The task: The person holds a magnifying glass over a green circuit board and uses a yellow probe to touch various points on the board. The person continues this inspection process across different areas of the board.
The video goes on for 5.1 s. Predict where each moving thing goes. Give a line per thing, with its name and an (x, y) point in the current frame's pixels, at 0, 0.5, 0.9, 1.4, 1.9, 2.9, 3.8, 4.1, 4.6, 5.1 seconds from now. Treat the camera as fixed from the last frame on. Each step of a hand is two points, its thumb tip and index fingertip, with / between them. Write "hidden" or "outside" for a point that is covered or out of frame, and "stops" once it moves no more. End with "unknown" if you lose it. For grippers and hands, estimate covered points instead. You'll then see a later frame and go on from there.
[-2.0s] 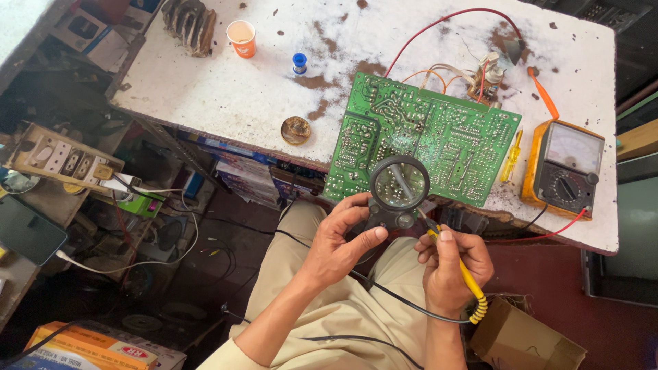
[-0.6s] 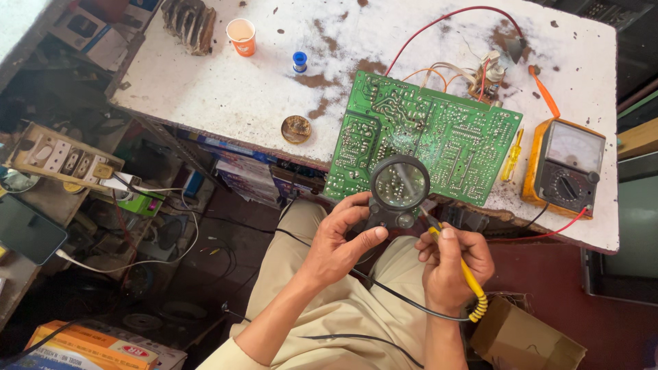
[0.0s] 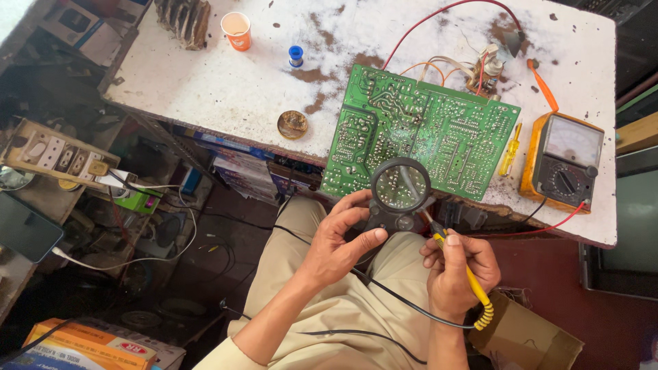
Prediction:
yellow soldering iron probe: (450, 249) (450, 247) (449, 248) (449, 246) (453, 253) (448, 251) (449, 251) (461, 259) (457, 261) (454, 253)
right hand: (454, 237)/(451, 238) (452, 237)/(449, 237) (451, 237)/(449, 238) (451, 235)/(448, 236) (457, 241)/(453, 242) (450, 240)/(448, 240) (450, 240)/(449, 241) (468, 247)/(464, 249) (464, 249)/(460, 251) (459, 241)/(453, 244)

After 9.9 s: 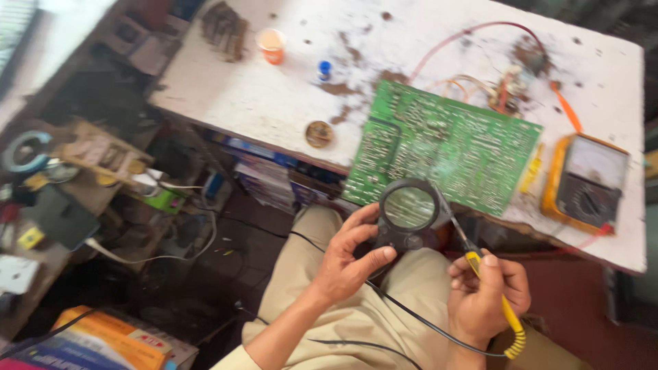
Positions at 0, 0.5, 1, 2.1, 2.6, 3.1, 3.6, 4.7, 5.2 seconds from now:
black magnifying glass: (405, 225) (303, 218) (408, 219) (425, 224) (426, 224) (426, 224) (426, 224) (424, 232) (415, 229)
yellow soldering iron probe: (479, 268) (369, 181) (492, 267) (471, 273) (470, 273) (470, 273) (471, 273) (480, 292) (474, 294)
left hand: (389, 255)/(387, 236) (307, 243)/(309, 231) (391, 247)/(393, 228) (411, 251)/(402, 235) (411, 252)/(403, 236) (411, 252)/(403, 236) (411, 252)/(402, 236) (409, 259)/(404, 243) (400, 256)/(394, 238)
right hand: (487, 257)/(482, 258) (364, 168)/(364, 174) (504, 254)/(496, 255) (474, 262)/(472, 264) (472, 263)/(470, 265) (473, 264)/(471, 266) (474, 263)/(471, 267) (488, 282)/(485, 283) (480, 283)/(478, 283)

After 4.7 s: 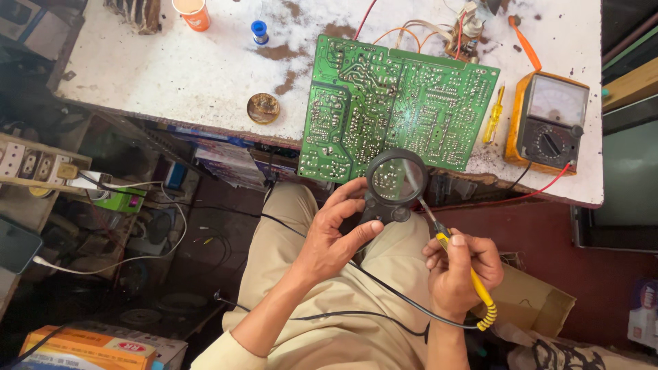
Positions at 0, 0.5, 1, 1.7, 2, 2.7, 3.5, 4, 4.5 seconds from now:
yellow soldering iron probe: (452, 249) (447, 252) (434, 242) (437, 241) (436, 239) (436, 239) (438, 237) stops
right hand: (459, 238)/(457, 239) (452, 240)/(450, 240) (437, 230)/(435, 232) (440, 229)/(438, 231) (439, 227)/(436, 229) (439, 227)/(437, 230) (442, 225)/(440, 227) stops

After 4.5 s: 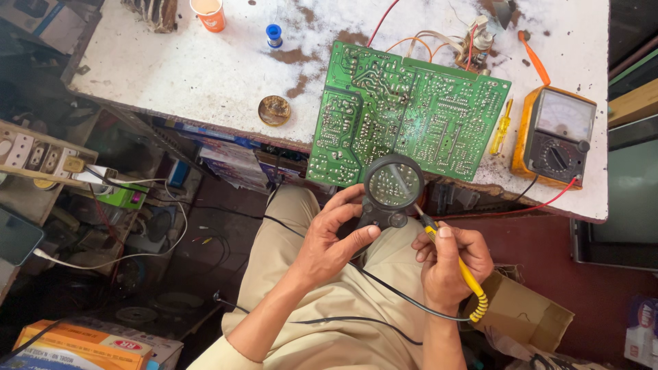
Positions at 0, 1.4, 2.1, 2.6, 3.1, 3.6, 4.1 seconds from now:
black magnifying glass: (390, 203) (389, 203) (249, 198) (175, 144) (65, 23) (135, 75) (201, 79)
yellow soldering iron probe: (443, 242) (451, 245) (307, 212) (227, 149) (123, 52) (123, 59) (123, 59)
left hand: (377, 233)/(374, 217) (377, 232)/(372, 214) (288, 236)/(268, 203) (226, 182)/(202, 163) (121, 67)/(74, 44) (177, 116)/(151, 98) (213, 111)/(185, 95)
right hand: (446, 230)/(444, 233) (457, 233)/(453, 235) (296, 227)/(309, 192) (261, 214)/(268, 175) (347, 253)/(350, 230) (403, 251)/(408, 237) (399, 251)/(400, 240)

